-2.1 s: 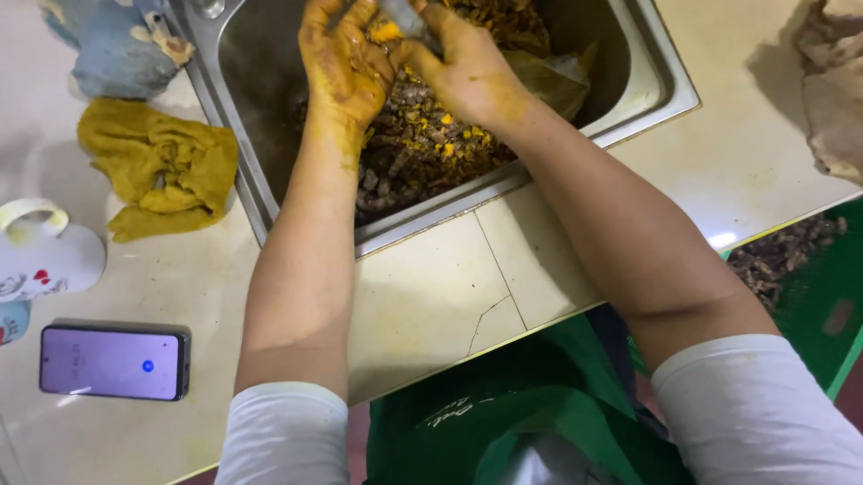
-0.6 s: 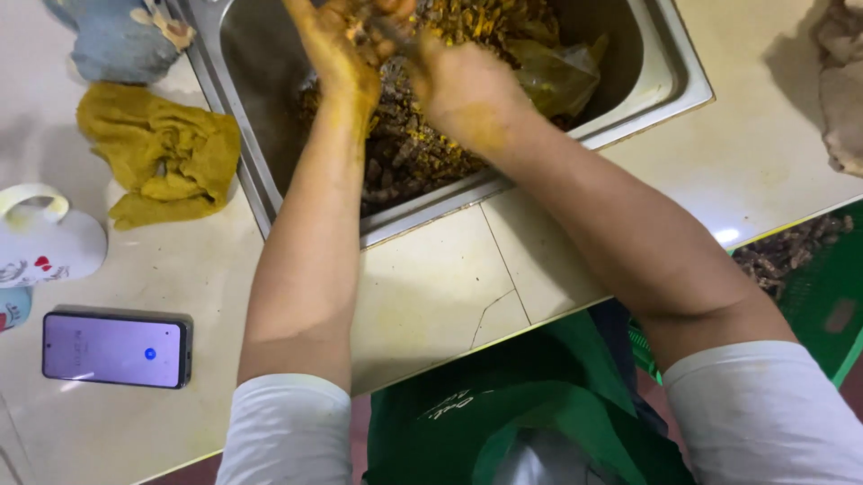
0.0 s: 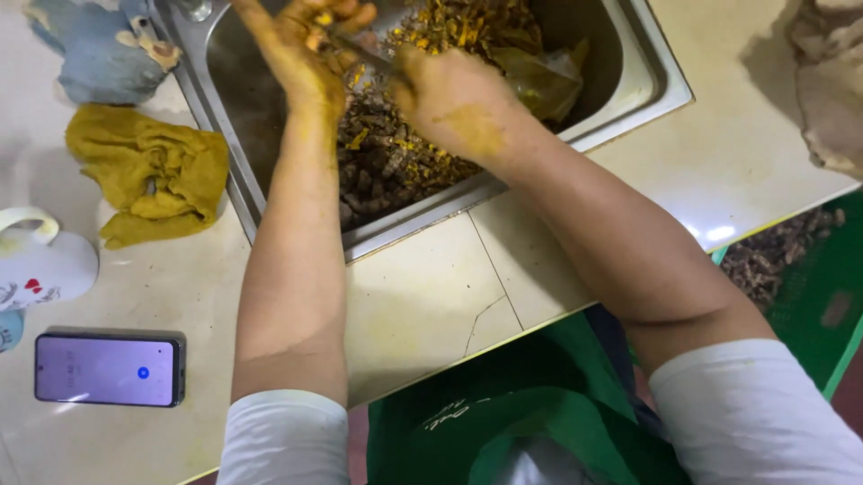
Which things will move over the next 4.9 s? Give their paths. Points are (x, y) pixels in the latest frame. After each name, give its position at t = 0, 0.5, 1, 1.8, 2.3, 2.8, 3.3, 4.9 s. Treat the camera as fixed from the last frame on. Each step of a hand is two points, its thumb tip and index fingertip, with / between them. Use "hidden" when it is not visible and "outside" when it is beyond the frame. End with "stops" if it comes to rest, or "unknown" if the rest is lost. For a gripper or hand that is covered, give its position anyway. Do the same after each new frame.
small kitchen knife: (371, 58) (368, 72) (384, 53) (376, 40) (356, 71) (358, 76) (368, 38) (371, 52)
left hand: outside outside outside (231, 2)/outside (234, 6)/outside (228, 14)/outside (232, 1)/outside outside/(298, 3)
right hand: (393, 83)/(412, 90) (410, 99)/(418, 108) (414, 79)/(433, 79) (413, 79)/(418, 84) (393, 97)/(409, 88) (394, 102)/(403, 103) (392, 79)/(408, 72) (386, 76)/(405, 72)

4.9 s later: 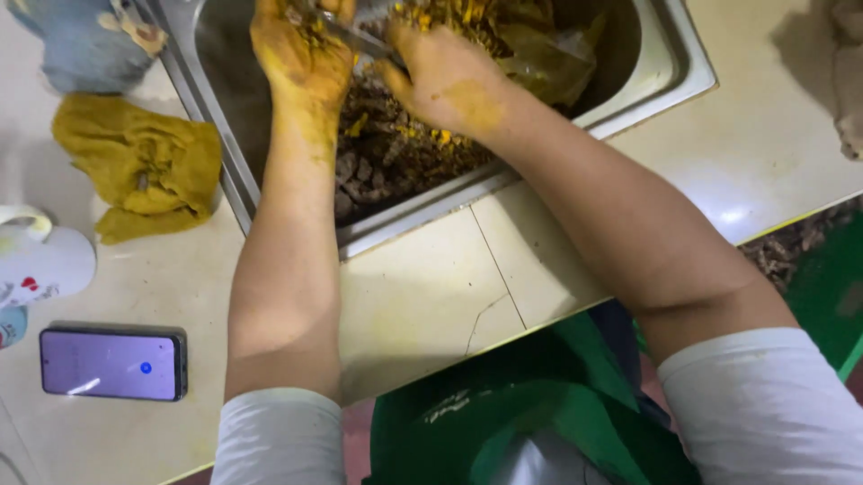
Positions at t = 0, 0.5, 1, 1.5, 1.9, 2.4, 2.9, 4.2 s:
small kitchen knife: (364, 42) (387, 24) (397, 13) (370, 29) (373, 27) (346, 61) (365, 22) (353, 38)
turmeric root piece: (309, 11) outside (346, 13) (328, 23) (340, 23) (332, 21) (340, 15) (354, 8)
left hand: outside outside outside outside outside (224, 5)/outside outside outside
right hand: (381, 68)/(401, 63) (406, 45)/(428, 51) (418, 42)/(427, 48) (399, 61)/(407, 76) (393, 69)/(406, 47) (372, 96)/(389, 85) (368, 37)/(383, 71) (365, 55)/(402, 90)

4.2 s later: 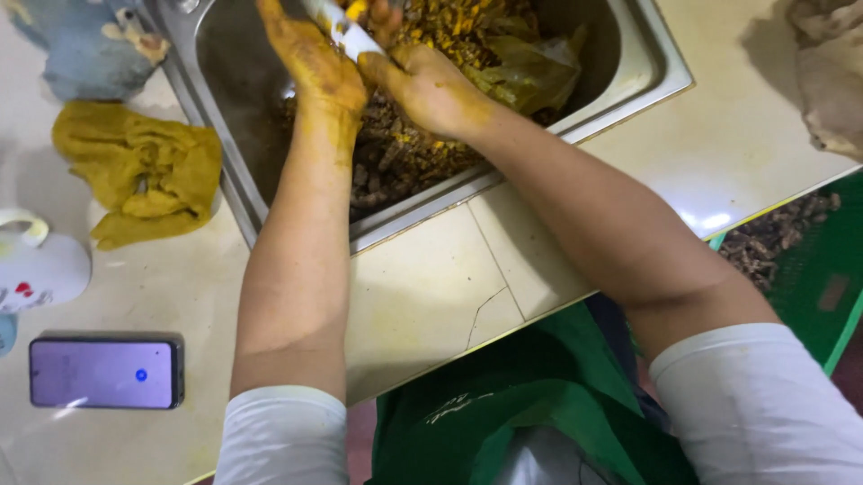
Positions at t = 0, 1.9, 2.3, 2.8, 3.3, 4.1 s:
small kitchen knife: (353, 39) (356, 36) (414, 18) (430, 13) (380, 21) (362, 29)
turmeric root piece: (355, 11) hidden (370, 24) (389, 15) (346, 27) (332, 25)
right hand: (365, 55)/(401, 90) (366, 59)/(388, 95) (376, 13)/(390, 19) (388, 13)/(405, 9) (386, 31)/(410, 78) (369, 49)/(399, 90)

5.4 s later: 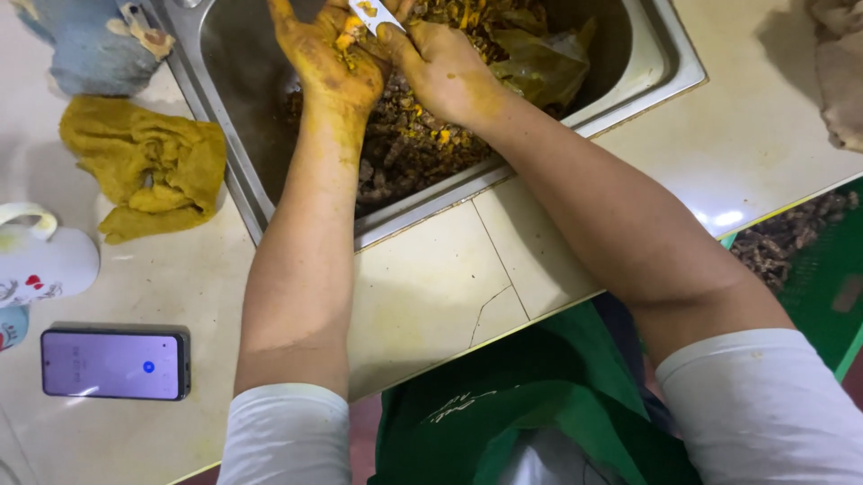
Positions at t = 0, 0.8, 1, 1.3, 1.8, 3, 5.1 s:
small kitchen knife: (378, 16) (349, 34) (378, 16) (372, 14) (372, 31) (354, 43) (352, 35)
right hand: (379, 37)/(404, 81) (366, 51)/(396, 84) (376, 29)/(406, 75) (377, 31)/(401, 79) (372, 56)/(407, 93) (372, 66)/(398, 105) (368, 55)/(404, 83)

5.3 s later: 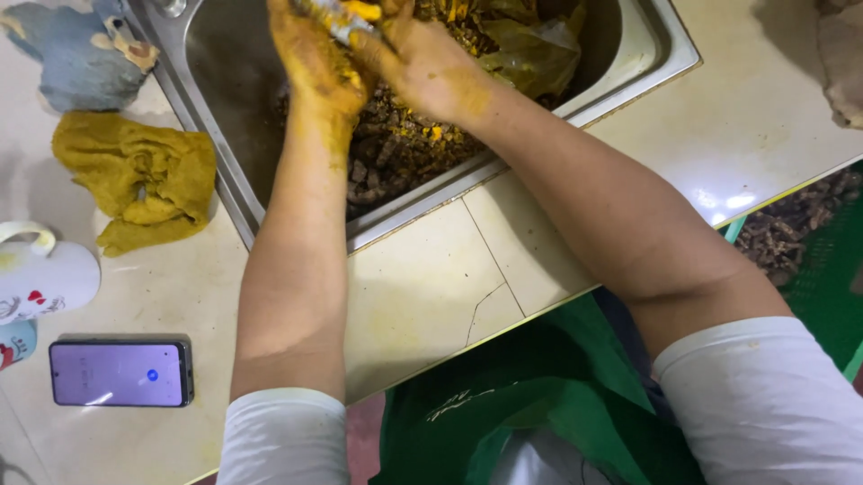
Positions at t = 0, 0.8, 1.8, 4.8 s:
turmeric root piece: (361, 11) (335, 12) (327, 14) (363, 4)
right hand: (357, 34)/(387, 66) (346, 47)/(392, 83) unknown

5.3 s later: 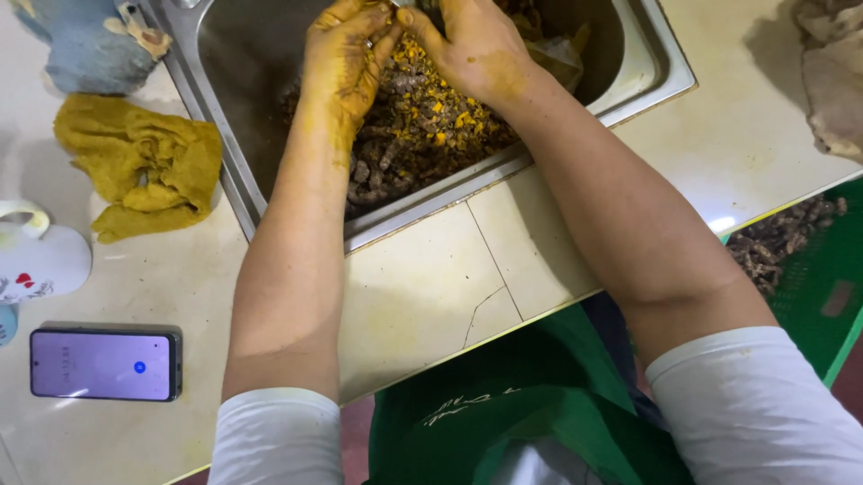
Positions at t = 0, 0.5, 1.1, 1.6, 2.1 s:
turmeric root piece: (382, 8) (384, 16) (384, 14) (384, 18) (401, 18)
left hand: (388, 10)/outside (392, 8)/outside (386, 2)/outside outside/(378, 5) (402, 3)/(400, 15)
right hand: (405, 13)/(438, 18) (414, 5)/(430, 10) (406, 8)/(408, 17) unknown

